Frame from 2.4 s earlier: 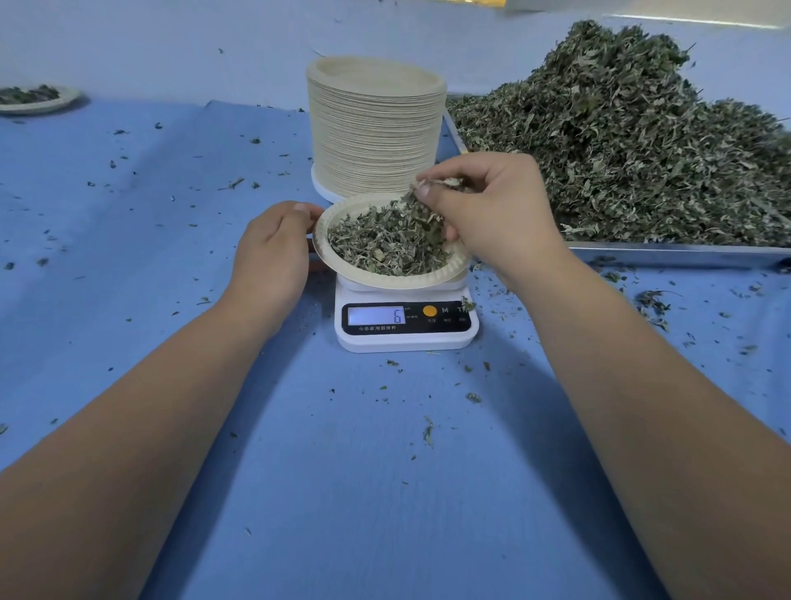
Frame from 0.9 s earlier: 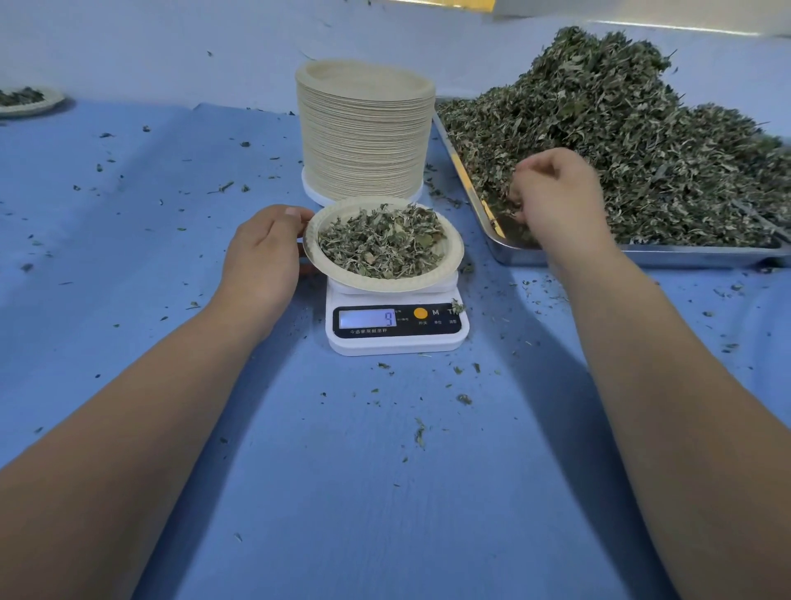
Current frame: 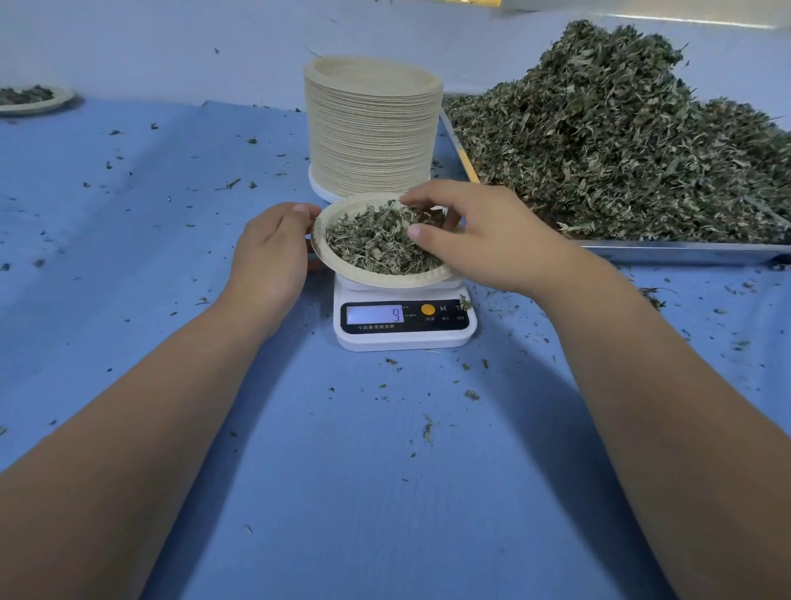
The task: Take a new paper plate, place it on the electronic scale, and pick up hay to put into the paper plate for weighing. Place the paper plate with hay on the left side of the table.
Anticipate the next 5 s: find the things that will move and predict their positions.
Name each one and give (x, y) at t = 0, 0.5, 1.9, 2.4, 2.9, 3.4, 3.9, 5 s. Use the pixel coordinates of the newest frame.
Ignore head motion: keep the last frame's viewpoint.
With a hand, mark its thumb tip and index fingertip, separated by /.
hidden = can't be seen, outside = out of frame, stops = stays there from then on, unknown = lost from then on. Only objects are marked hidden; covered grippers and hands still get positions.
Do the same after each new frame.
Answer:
paper plate with hay: (391, 239) (391, 239) (391, 239) (391, 239) (391, 239) (391, 239) (360, 229) outside
left hand: (292, 213)/(326, 217) (293, 212)/(333, 220) (302, 216)/(340, 230) (296, 211)/(327, 213) (297, 213)/(333, 219) (299, 208)/(326, 207) (288, 234)/(302, 242) outside
right hand: (412, 224)/(400, 196) (420, 229)/(402, 223) (480, 234)/(466, 225) (451, 297)/(473, 294) (482, 260)/(493, 265) (465, 240)/(457, 219) (407, 270)/(414, 239) outside/(23, 194)

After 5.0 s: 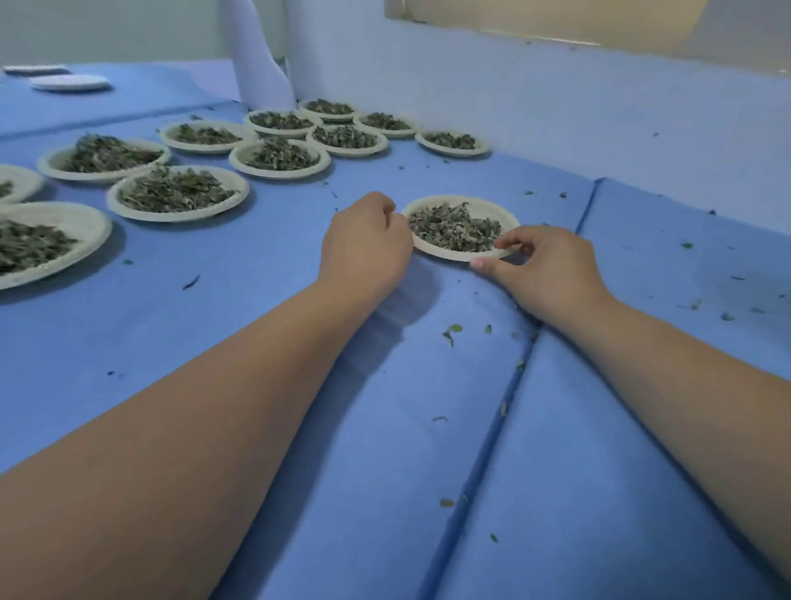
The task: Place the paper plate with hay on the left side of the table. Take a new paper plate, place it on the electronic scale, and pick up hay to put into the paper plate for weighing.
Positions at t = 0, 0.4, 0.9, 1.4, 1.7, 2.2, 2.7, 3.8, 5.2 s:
paper plate with hay: (460, 228) (418, 173) (416, 163) (427, 163) stops
left hand: (385, 215)/(398, 221) (393, 240)/(395, 228) (395, 234)/(388, 240) (404, 240)/(409, 225) (586, 244)/(601, 201) outside outside outside outside
right hand: (470, 258)/(491, 246) (417, 191)/(440, 192) (415, 174)/(438, 172) (431, 194)/(461, 157) (619, 203)/(628, 150) outside outside outside outside

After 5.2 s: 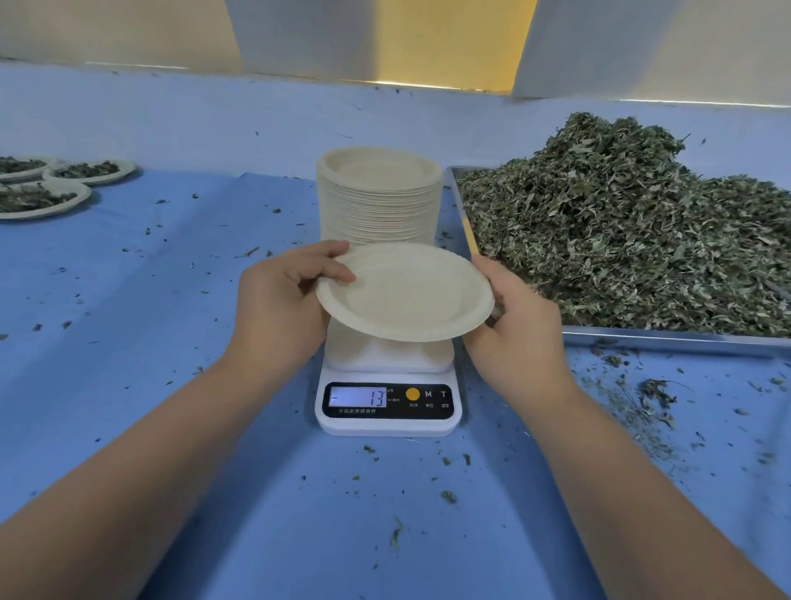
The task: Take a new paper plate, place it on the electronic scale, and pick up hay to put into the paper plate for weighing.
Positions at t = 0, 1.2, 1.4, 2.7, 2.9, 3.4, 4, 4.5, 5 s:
beige paper plate: (405, 291) (386, 316) stops
handful of dried hay: hidden hidden hidden hidden hidden hidden (546, 299) (534, 302) (526, 298)
left hand: (328, 291)/(349, 275) (300, 330)/(346, 295) (297, 331)/(341, 294) (297, 334)/(341, 296) (300, 333)/(337, 295) (298, 335)/(338, 298) (302, 330)/(335, 301) (303, 330)/(334, 303) (312, 322)/(333, 300)
right hand: (460, 306)/(463, 250) (488, 333)/(451, 294) (494, 332)/(454, 295) (488, 394)/(465, 407) (475, 396)/(441, 398) (468, 394)/(459, 408) (537, 288)/(561, 280) (524, 274)/(540, 292) (474, 275)/(502, 312)

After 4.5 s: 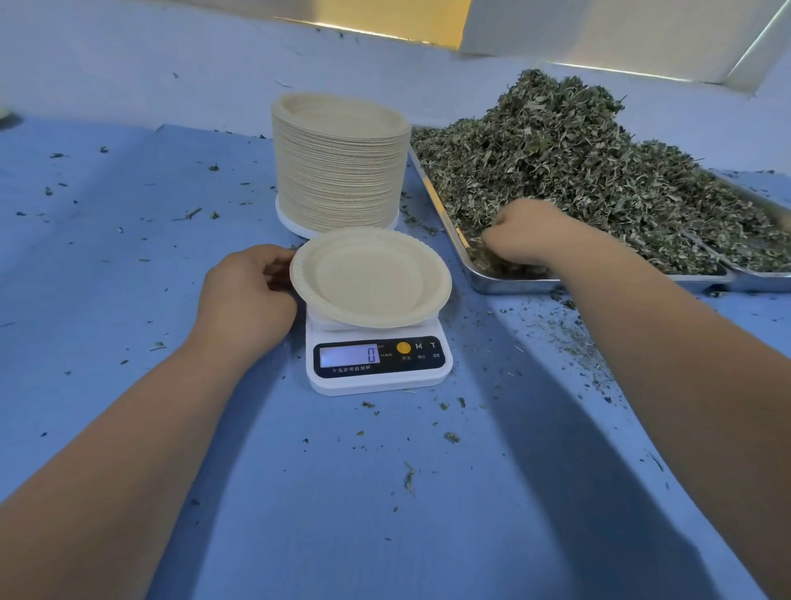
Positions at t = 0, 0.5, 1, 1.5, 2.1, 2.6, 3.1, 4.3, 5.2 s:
handful of dried hay: (497, 256) (491, 252) (485, 248) (483, 220) (370, 283) (383, 282) (383, 282) (383, 282) (362, 281)
left hand: (275, 294)/(307, 263) (283, 286)/(305, 260) (287, 283)/(305, 260) (288, 282)/(306, 260) (290, 281)/(308, 263) (290, 282)/(309, 267) (291, 281)/(311, 265) (286, 287)/(310, 263) (291, 246)/(294, 228)
right hand: (491, 229)/(506, 245) (446, 230)/(472, 266) (481, 214)/(498, 241) (479, 172)/(493, 210) (342, 185)/(366, 237) (426, 131)/(412, 193) (484, 156)/(472, 195) (472, 205)/(486, 246) (416, 265)/(420, 267)

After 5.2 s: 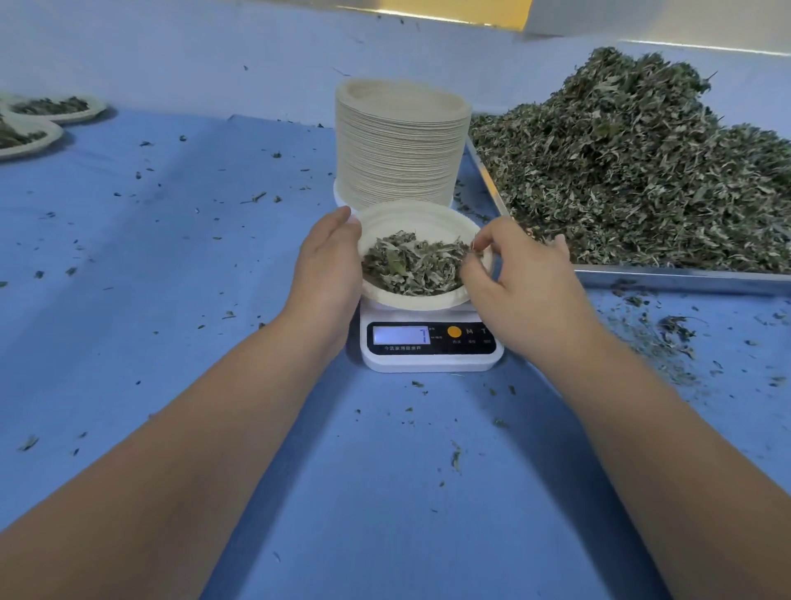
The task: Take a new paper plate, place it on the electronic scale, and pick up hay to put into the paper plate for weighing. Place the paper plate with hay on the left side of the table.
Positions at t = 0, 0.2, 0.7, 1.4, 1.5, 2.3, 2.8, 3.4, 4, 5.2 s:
beige paper plate: (418, 254) (393, 246) (366, 269) (179, 274) (133, 286) outside outside outside outside outside
handful of dried hay: (415, 265) (390, 255) (344, 263) (169, 274) (123, 287) outside outside outside outside outside
left hand: (349, 227)/(352, 211) (321, 243)/(317, 202) (300, 252)/(300, 213) (101, 266)/(115, 228) (57, 279)/(73, 240) outside outside outside outside (429, 190)/(444, 181)
right hand: (471, 250)/(475, 252) (447, 245)/(447, 260) (316, 275)/(316, 227) (219, 327)/(244, 298) (178, 338)/(205, 309) outside outside outside outside (516, 248)/(487, 197)

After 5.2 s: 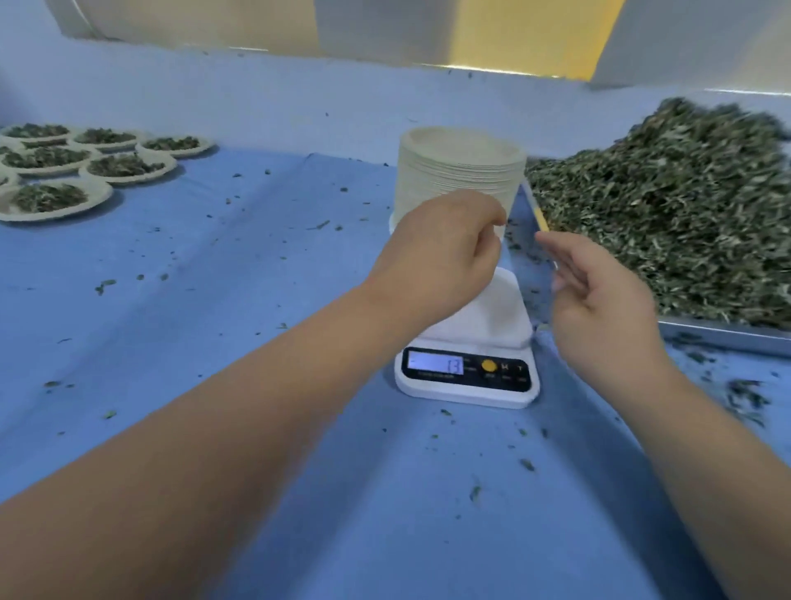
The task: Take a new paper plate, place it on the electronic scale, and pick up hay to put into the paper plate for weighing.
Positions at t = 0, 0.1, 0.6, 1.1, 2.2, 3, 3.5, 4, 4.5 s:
beige paper plate: (462, 147) (462, 147) (462, 147) (471, 144) (473, 145) (474, 131) (508, 197) (467, 278) (462, 288)
left hand: (477, 228)/(493, 220) (479, 216)/(497, 201) (455, 168)/(469, 172) (458, 164)/(466, 171) (452, 166)/(464, 171) (449, 129)/(455, 111) (418, 198)/(447, 176) (409, 275)/(416, 236) (363, 300)/(398, 268)
right hand: (564, 289)/(536, 237) (586, 293)/(562, 247) (580, 293)/(561, 257) (581, 292)/(555, 267) (574, 294)/(552, 280) (572, 294)/(550, 284) (590, 287)/(605, 236) (554, 309)/(537, 270) (564, 312)/(539, 280)

